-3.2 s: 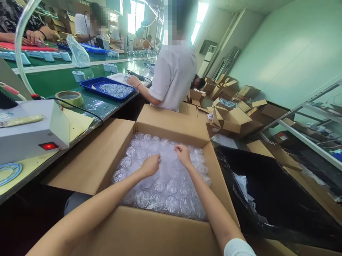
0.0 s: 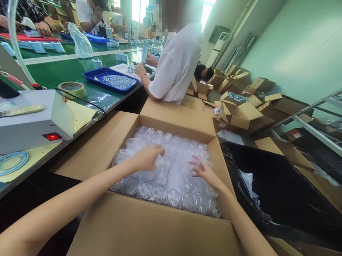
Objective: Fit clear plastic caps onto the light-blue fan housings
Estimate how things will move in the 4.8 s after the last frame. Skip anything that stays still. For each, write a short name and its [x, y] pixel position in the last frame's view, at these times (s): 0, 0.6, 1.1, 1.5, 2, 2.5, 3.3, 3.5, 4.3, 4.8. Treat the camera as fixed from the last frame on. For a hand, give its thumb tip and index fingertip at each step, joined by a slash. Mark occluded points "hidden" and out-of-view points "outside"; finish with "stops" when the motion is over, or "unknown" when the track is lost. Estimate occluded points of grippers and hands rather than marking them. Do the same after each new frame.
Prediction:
bunch of clear plastic bags: [136, 167] [143, 171] [143, 170] [142, 170] [147, 181] [162, 182] [130, 168] [130, 168] [126, 167] [129, 168]
small wad of clear plastic bags: hidden hidden hidden hidden hidden hidden [197, 162] [194, 156] [207, 164] [198, 172]
left hand: [152, 163]/[160, 158] [161, 195]/[160, 190] [159, 199]/[164, 192] [166, 189]/[164, 186] [166, 169]/[168, 171] [183, 171]/[182, 160] [142, 196]/[153, 185] [155, 188]/[152, 186] [143, 182]/[149, 179] [153, 185]/[153, 180]
right hand: [190, 172]/[188, 159] [184, 177]/[183, 176] [184, 166]/[185, 167] [185, 164]/[189, 168] [189, 168]/[188, 170] [182, 164]/[180, 162] [193, 153]/[193, 152] [192, 145]/[193, 144] [205, 158]/[205, 157] [195, 180]/[194, 178]

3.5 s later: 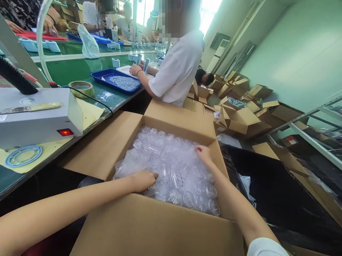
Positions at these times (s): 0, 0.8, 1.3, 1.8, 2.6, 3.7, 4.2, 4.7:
bunch of clear plastic bags: [134, 166] [130, 164] [132, 166] [135, 169] [142, 177] [144, 176] [162, 194] [177, 176]
small wad of clear plastic bags: [194, 156] [207, 165] [198, 172] [198, 177] [204, 165] [213, 187] [201, 165] [204, 169]
left hand: [157, 186]/[154, 183] [146, 179]/[152, 176] [155, 183]/[155, 178] unknown
right hand: [193, 146]/[193, 145] [205, 159]/[205, 157] [194, 180]/[194, 178] [194, 167]/[194, 167] [211, 156]/[211, 158] [207, 177]/[205, 180] [200, 154]/[200, 151] [201, 161]/[202, 158]

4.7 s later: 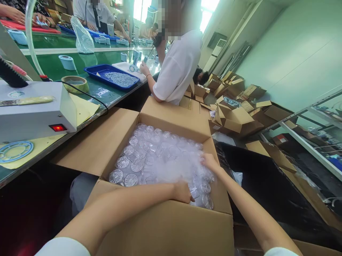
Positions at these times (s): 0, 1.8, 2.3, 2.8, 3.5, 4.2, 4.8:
bunch of clear plastic bags: [172, 172] [188, 172] [244, 156] [246, 193] stops
bunch of clear plastic bags: hidden hidden hidden hidden [189, 179] [180, 168] [190, 181]
left hand: [192, 203]/[192, 198] [181, 138]/[176, 139] [189, 173]/[189, 159] [165, 191]/[166, 200] [189, 194]/[188, 191] [182, 159]/[181, 165] [194, 185]/[188, 168]

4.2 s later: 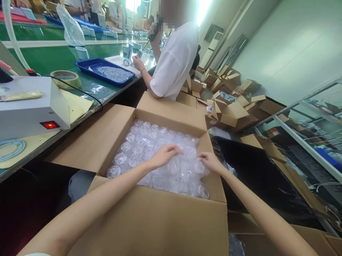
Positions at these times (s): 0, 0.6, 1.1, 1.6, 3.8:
bunch of clear plastic bags: [176, 162] [186, 174] [118, 145] [139, 161] hidden
clear plastic cap: [203, 192] [203, 192] [201, 191] [207, 183] hidden
left hand: [178, 153]/[178, 159] [190, 177]/[184, 162] [134, 139]/[135, 138] [153, 166]/[154, 154] unknown
right hand: [196, 156]/[197, 156] [191, 162]/[188, 164] [204, 192]/[197, 186] [208, 174]/[208, 180] [142, 166]/[144, 166]

